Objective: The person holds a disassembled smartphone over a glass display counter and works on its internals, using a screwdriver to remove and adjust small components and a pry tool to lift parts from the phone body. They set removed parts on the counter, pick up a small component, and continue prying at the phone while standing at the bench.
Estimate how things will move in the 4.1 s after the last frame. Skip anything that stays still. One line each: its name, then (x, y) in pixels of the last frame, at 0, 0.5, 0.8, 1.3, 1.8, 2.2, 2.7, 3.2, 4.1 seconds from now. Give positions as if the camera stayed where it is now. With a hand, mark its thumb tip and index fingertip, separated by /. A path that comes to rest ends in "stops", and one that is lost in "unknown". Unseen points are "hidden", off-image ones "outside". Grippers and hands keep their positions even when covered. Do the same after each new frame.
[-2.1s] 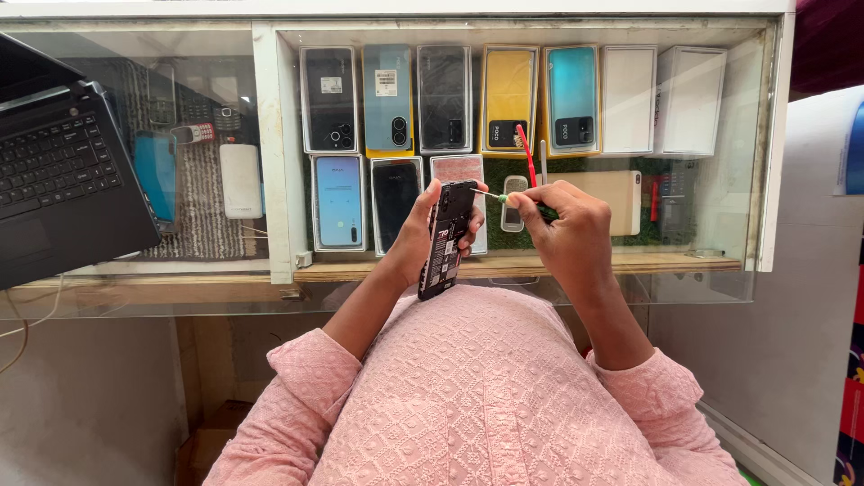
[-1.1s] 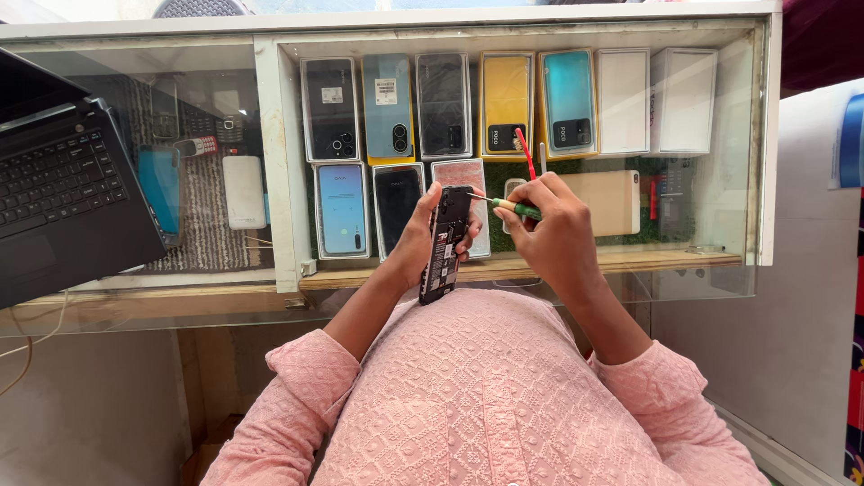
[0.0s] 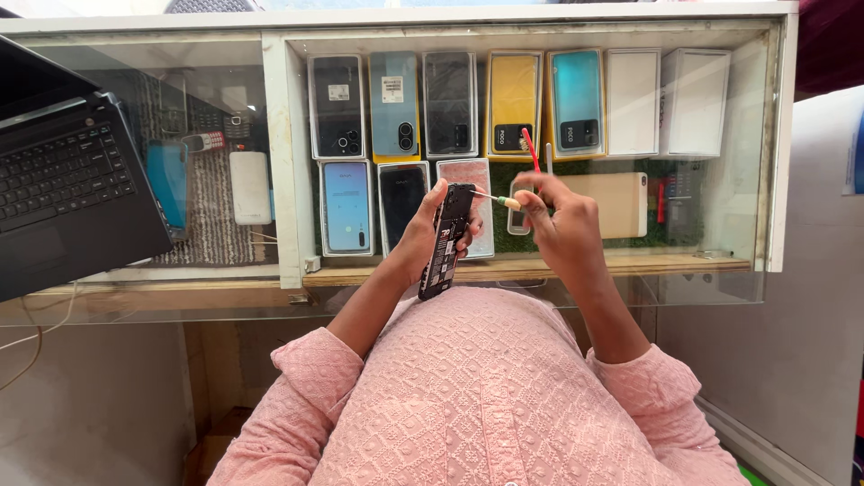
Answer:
disassembled black smartphone: (447, 239) (444, 239) (443, 238) (442, 237) (438, 232) (464, 204) (471, 203) (410, 216) (424, 233)
green-handled screwdriver: (514, 204) (511, 203) (514, 201) (513, 202) (516, 203) (512, 189) (506, 188) (524, 189) (476, 200)
left hand: (440, 180)/(483, 198) (436, 178)/(479, 197) (436, 178)/(475, 197) (433, 177)/(476, 191) (424, 174)/(467, 187) (494, 207)/(463, 178) (504, 220)/(449, 139) (408, 154)/(441, 164) (412, 168)/(464, 191)
right hand: (513, 194)/(516, 181) (508, 196)/(510, 186) (504, 204)/(516, 188) (501, 207)/(511, 192) (505, 209)/(517, 195) (512, 189)/(513, 179) (498, 181)/(499, 170) (519, 188)/(522, 175) (469, 202)/(468, 188)

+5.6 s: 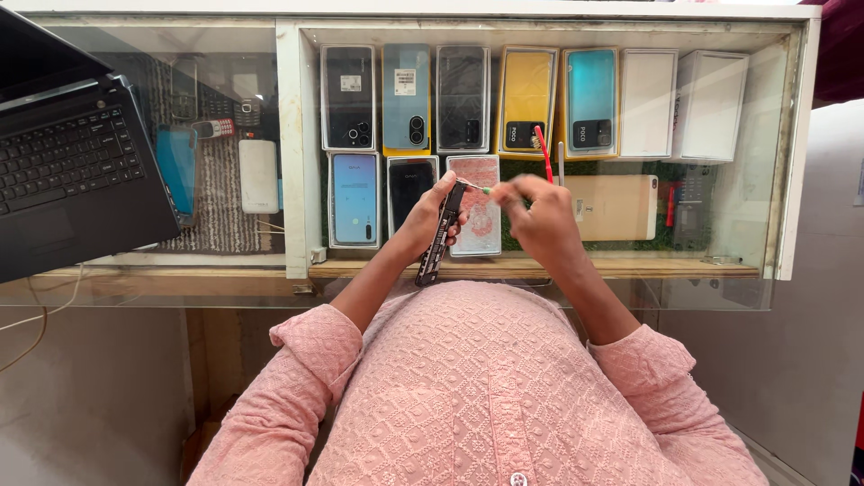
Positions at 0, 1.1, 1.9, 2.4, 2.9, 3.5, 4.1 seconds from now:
disassembled black smartphone: (440, 232) (439, 234) (438, 231) (464, 194) (470, 198) (426, 215) (437, 223)
green-handled screwdriver: (497, 193) (505, 195) (506, 197) (514, 186) (496, 194) (526, 189) (485, 203)
left hand: (450, 171)/(474, 191) (450, 171)/(475, 193) (448, 168)/(472, 191) (481, 207)/(455, 159) (486, 212)/(458, 161) (425, 165)/(454, 153) (412, 163)/(478, 174)
right hand: (495, 193)/(495, 192) (495, 201)/(507, 178) (499, 203)/(506, 193) (511, 188)/(511, 173) (493, 194)/(491, 179) (522, 192)/(528, 179) (484, 209)/(490, 194)

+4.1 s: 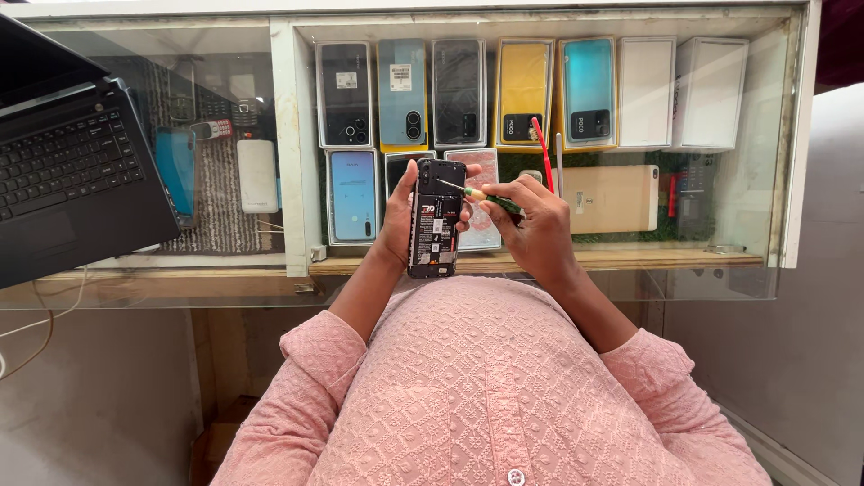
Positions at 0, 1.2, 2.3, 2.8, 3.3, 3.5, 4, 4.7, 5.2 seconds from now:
green-handled screwdriver: (483, 197) (499, 195) (503, 192) (503, 193) (501, 193) (500, 193) (504, 191) (532, 202) (472, 192)
left hand: (410, 158)/(477, 169) (443, 160)/(479, 175) (449, 156)/(481, 173) (450, 155)/(482, 173) (449, 157)/(482, 174) (449, 157)/(483, 172) (445, 154)/(482, 171) (427, 137)/(482, 165) (425, 141)/(479, 166)
right hand: (483, 203)/(488, 187) (502, 185)/(496, 180) (488, 198)/(508, 171) (494, 193)/(502, 180) (498, 186)/(497, 188) (493, 191)/(499, 185) (497, 195)/(507, 183) (525, 197)/(531, 196) (468, 195)/(474, 185)

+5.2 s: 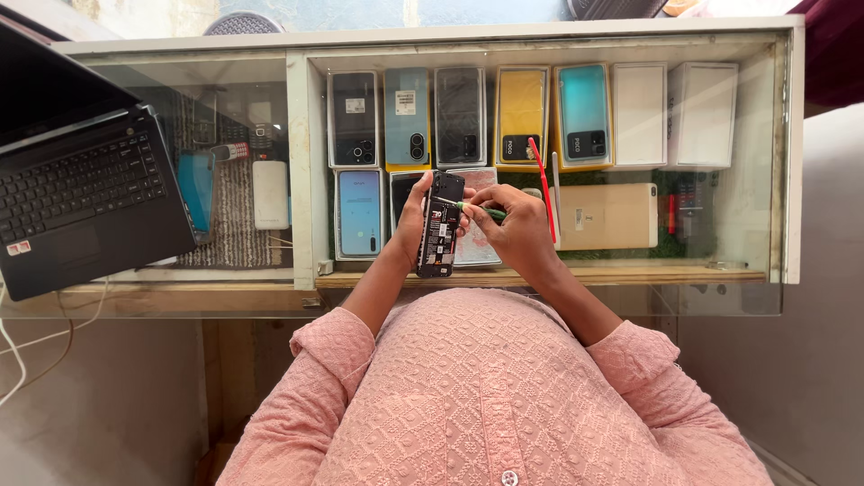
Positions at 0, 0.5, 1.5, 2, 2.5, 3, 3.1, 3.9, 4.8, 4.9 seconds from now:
green-handled screwdriver: (473, 208) (482, 204) (496, 208) (497, 211) (501, 219) (500, 220) (497, 220) (503, 226) (488, 220) (489, 220)
left hand: (428, 160)/(480, 183) (439, 161)/(481, 186) (453, 165)/(480, 191) (454, 164)/(482, 191) (459, 169)/(485, 195) (463, 170)/(489, 198) (461, 168)/(489, 196) (452, 159)/(490, 195) stops
right hand: (468, 211)/(475, 201) (474, 210)/(480, 197) (489, 211)/(500, 185) (489, 218)/(500, 183) (488, 228)/(505, 197) (491, 223)/(510, 211) (497, 216)/(502, 217) (498, 233)/(510, 221) (484, 218)/(490, 217) (483, 217)/(491, 215)

